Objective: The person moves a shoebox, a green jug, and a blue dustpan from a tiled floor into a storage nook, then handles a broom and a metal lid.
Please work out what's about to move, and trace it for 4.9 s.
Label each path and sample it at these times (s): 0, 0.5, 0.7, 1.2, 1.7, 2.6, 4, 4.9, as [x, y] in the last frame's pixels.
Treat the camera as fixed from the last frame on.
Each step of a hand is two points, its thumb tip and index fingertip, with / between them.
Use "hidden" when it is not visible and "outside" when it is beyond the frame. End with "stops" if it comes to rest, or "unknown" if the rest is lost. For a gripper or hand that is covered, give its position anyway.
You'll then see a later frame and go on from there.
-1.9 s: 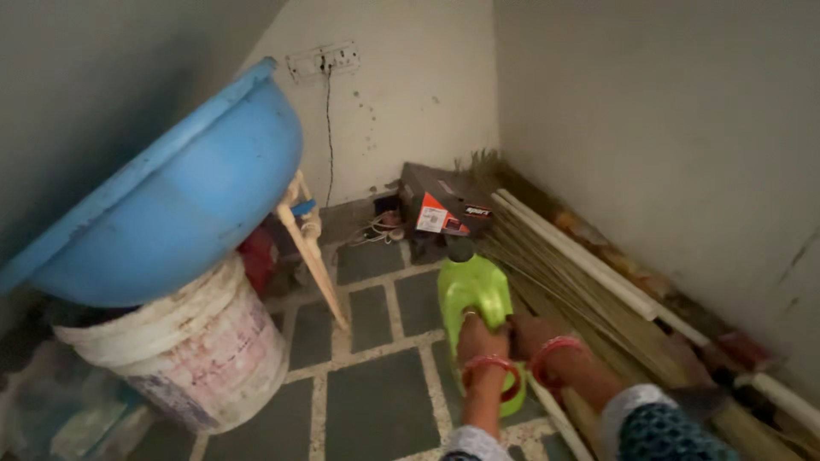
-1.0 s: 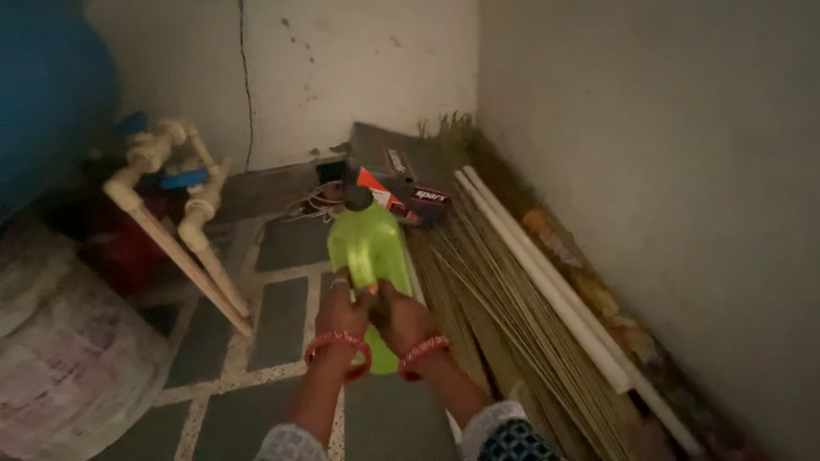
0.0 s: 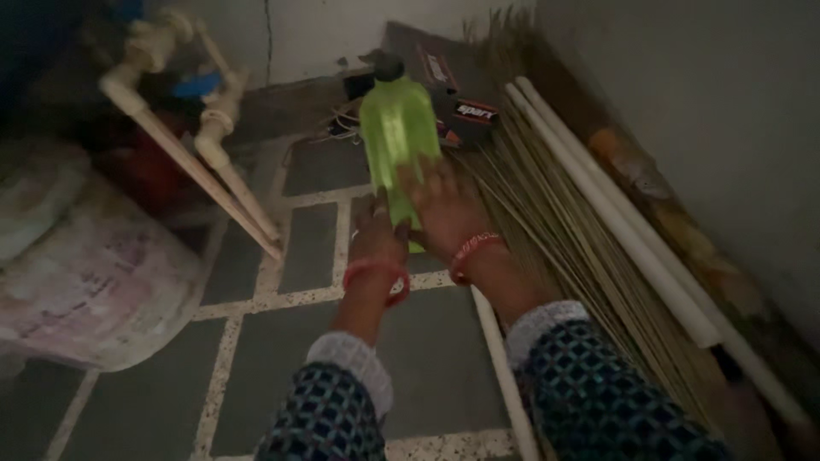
green plastic jug: [401, 154] [461, 173] stops
left hand: [405, 220]/[388, 196] [416, 344]/[386, 313] [465, 360]/[427, 315] [787, 415]/[746, 384] outside unknown
right hand: [410, 227]/[407, 168] [462, 343]/[423, 273] [517, 378]/[479, 299] [795, 432]/[753, 355] outside unknown

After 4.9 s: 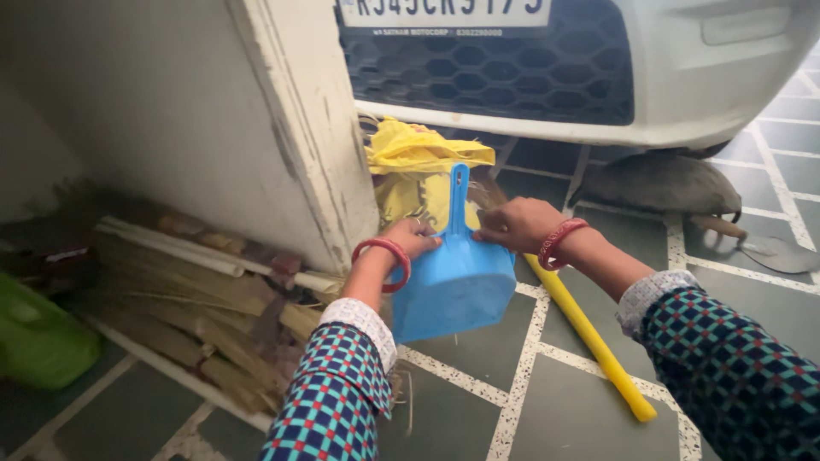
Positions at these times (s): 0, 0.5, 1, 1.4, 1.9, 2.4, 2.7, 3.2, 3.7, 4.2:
blue plastic dustpan: [455, 271] [368, 279] [239, 308] [102, 345] [51, 279] outside outside [55, 278] [72, 265] [15, 270]
left hand: [439, 243]/[431, 237] [341, 249]/[335, 243] [176, 286]/[169, 275] outside outside outside outside [92, 337]/[33, 313] [79, 329]/[30, 297] [44, 333]/[2, 288]
right hand: [475, 237]/[498, 238] [383, 248]/[408, 249] [234, 293]/[264, 289] [59, 330]/[79, 295] outside/[21, 279] outside outside [55, 279]/[61, 262] [84, 279]/[98, 264] [115, 283]/[149, 250]

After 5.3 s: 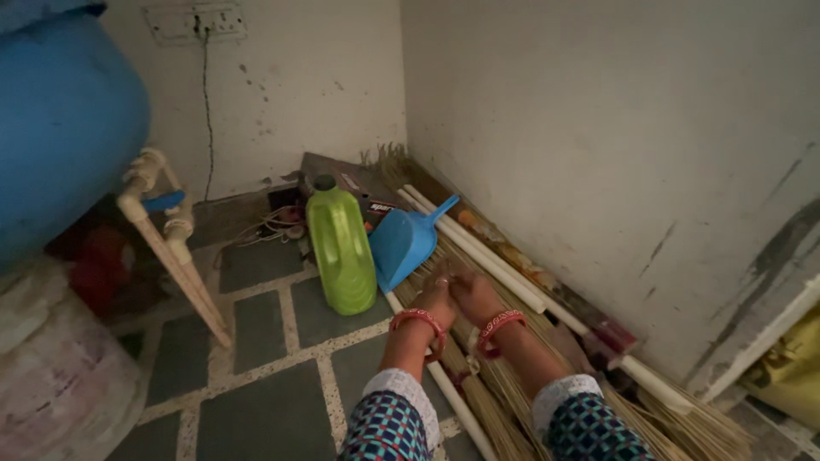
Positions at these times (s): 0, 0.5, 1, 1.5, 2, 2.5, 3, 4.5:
left hand: [445, 303]/[447, 271] [503, 308]/[513, 252] [716, 351]/[693, 285] outside outside outside outside outside
right hand: [450, 281]/[446, 259] [517, 280]/[517, 249] [698, 323]/[701, 286] outside outside outside outside outside

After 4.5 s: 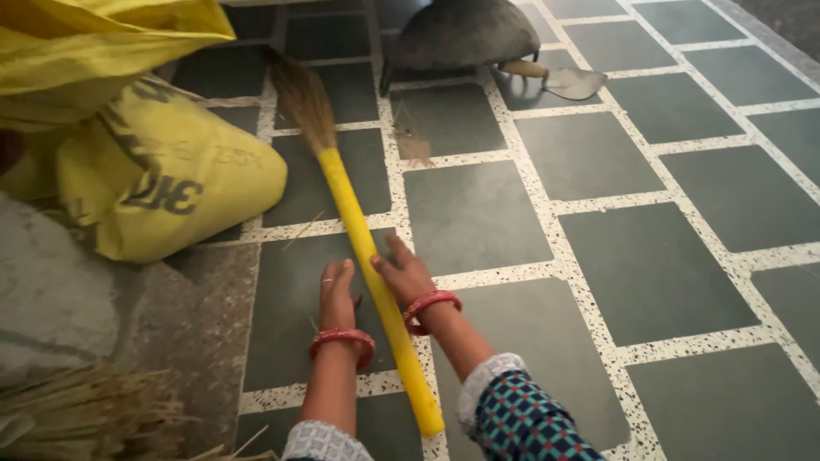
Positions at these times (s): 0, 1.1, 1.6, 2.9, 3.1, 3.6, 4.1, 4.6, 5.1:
yellow-handled grass broom: [346, 205] [347, 216] [332, 186] [413, 202] [431, 219] [545, 258] [529, 270] [413, 245] [285, 261]
left hand: [346, 263]/[341, 258] [367, 262]/[366, 251] [358, 259]/[343, 226] [407, 230]/[413, 230] [370, 215]/[365, 219] [514, 261]/[488, 262] [495, 344]/[465, 297] [258, 384]/[301, 312] outside
right hand: [375, 260]/[391, 237] [358, 283]/[363, 295] [341, 283]/[347, 291] [567, 337]/[563, 299] [607, 352]/[590, 310] [712, 345]/[697, 319] [705, 340]/[684, 312] [608, 312]/[585, 288] [495, 377]/[464, 335]

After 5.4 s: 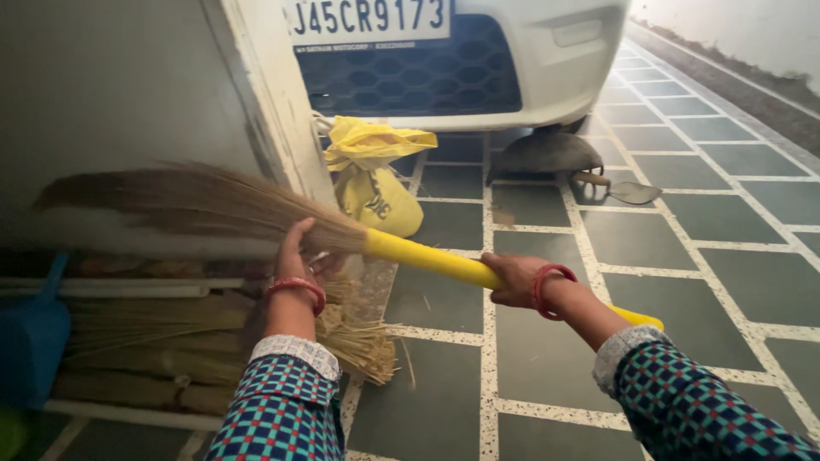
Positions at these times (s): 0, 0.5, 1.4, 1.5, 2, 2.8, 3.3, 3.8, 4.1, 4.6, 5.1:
yellow-handled grass broom: [381, 245] [265, 235] [176, 234] [170, 233] [150, 222] [185, 252] [153, 259] [135, 260] stops
left hand: [307, 220]/[316, 225] [234, 234]/[263, 244] [220, 233]/[203, 252] [216, 231]/[199, 251] [231, 235]/[186, 234] [293, 258]/[269, 249] [318, 271]/[299, 259] [367, 256]/[369, 254] [417, 254]/[421, 231] [546, 248]/[513, 204] [668, 250]/[647, 198]
right hand: [496, 293]/[487, 269] [359, 281]/[363, 249] [361, 322]/[365, 295] [363, 322]/[373, 300] [293, 274]/[307, 251] [353, 275]/[365, 259] [311, 292]/[310, 275] [360, 269]/[366, 242] [409, 267]/[422, 224] [543, 246]/[528, 199] [680, 240]/[665, 197]

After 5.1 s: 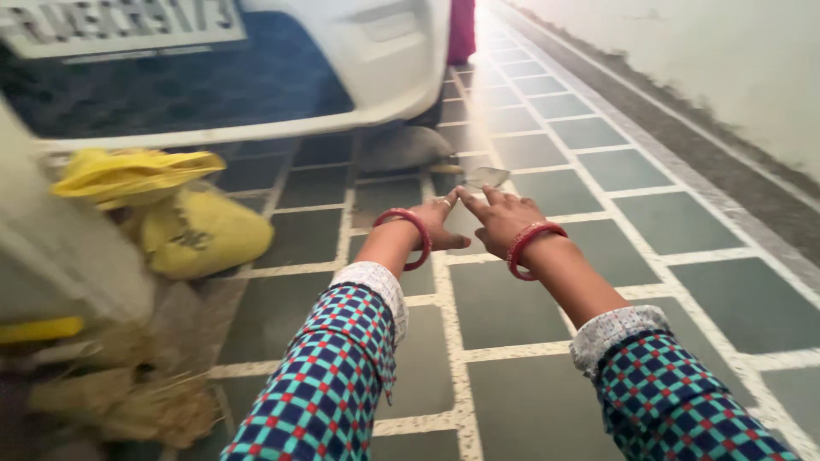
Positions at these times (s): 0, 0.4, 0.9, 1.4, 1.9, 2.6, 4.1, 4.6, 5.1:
metal trowel with wooden handle: [474, 174] [474, 174] [474, 174] [474, 174] [474, 174] [474, 174] [474, 174] [494, 166] [487, 171]
left hand: [467, 247]/[452, 189] [533, 252]/[532, 218] [549, 232]/[540, 222] [558, 214]/[554, 212] [494, 181]/[499, 181] [434, 184]/[432, 179] [474, 185]/[463, 156] [468, 189]/[459, 171] [469, 199]/[464, 192]
right hand: [478, 234]/[460, 188] [550, 261]/[540, 213] [569, 255]/[554, 223] [565, 212]/[550, 206] [493, 187]/[484, 172] [434, 193]/[431, 175] [482, 188]/[468, 197] [488, 188]/[473, 201] [485, 193]/[467, 197]

